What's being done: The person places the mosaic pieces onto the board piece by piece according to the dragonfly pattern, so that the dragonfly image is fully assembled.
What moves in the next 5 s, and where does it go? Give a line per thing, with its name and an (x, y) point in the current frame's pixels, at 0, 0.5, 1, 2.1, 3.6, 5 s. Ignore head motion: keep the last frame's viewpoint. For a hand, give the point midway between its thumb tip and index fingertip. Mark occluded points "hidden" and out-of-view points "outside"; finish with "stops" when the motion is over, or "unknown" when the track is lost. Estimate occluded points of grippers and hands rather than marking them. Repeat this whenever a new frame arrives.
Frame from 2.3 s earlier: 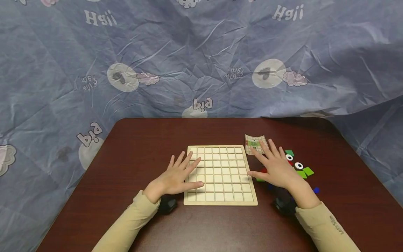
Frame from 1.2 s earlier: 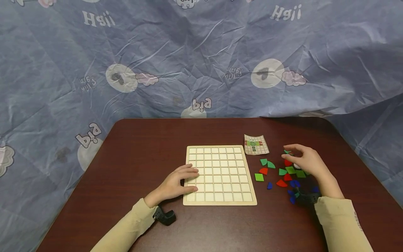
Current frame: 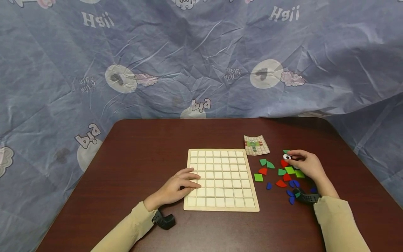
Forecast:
round white eye piece: (287, 157) (287, 157) (286, 152) (257, 140) (212, 152) (210, 160)
left hand: (202, 187) (202, 188) (202, 188) (202, 187) (195, 174) unknown
right hand: (292, 157) (291, 156) (290, 152) (260, 140) (214, 152) (212, 160)

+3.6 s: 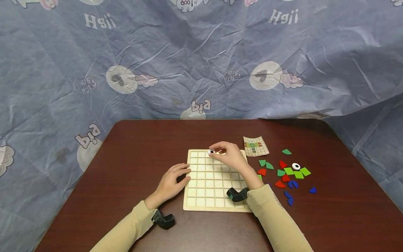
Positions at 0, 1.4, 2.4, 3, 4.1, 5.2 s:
round white eye piece: (212, 152) (210, 160) stops
right hand: (214, 152) (212, 161) (213, 159) (229, 143) (292, 137) (301, 160)

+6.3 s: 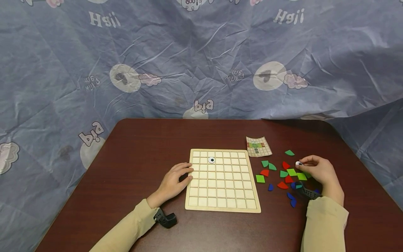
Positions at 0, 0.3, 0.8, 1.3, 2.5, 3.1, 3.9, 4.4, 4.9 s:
round white eye piece: (299, 164) (300, 160) (291, 147) (278, 142) (233, 148) (223, 157) (221, 160) stops
right hand: (303, 164) (304, 160) (295, 148) (281, 141) (235, 149) (225, 157) (223, 160) stops

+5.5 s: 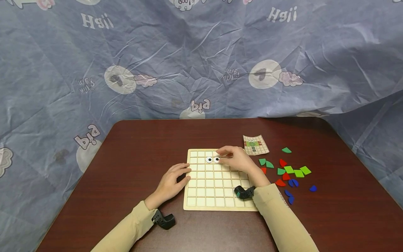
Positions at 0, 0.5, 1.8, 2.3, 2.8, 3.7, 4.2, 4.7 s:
right hand: (222, 156) (234, 146) (281, 139) (286, 142) (290, 143) (290, 147) (289, 148) (287, 145)

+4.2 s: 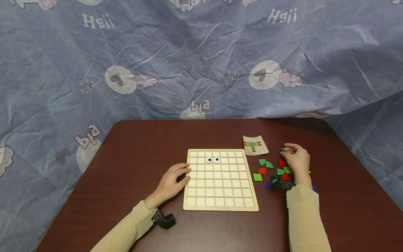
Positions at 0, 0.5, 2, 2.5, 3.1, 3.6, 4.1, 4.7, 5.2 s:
green quarter-circle piece: (284, 150) (282, 146) (238, 142) (224, 151) (215, 161) (211, 166) stops
right hand: (288, 148) (287, 146) (244, 141) (230, 151) (220, 159) (216, 164) stops

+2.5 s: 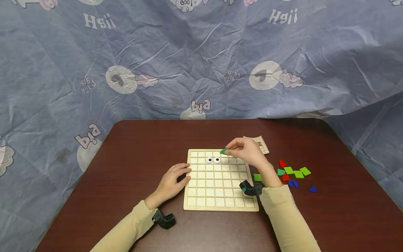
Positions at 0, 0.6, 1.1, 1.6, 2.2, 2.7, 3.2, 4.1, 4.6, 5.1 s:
green quarter-circle piece: (224, 151) (215, 161) (211, 166) stops
right hand: (230, 151) (221, 160) (216, 164) (215, 164) (214, 165) (215, 166) (216, 164) (238, 149) (250, 147) (261, 147)

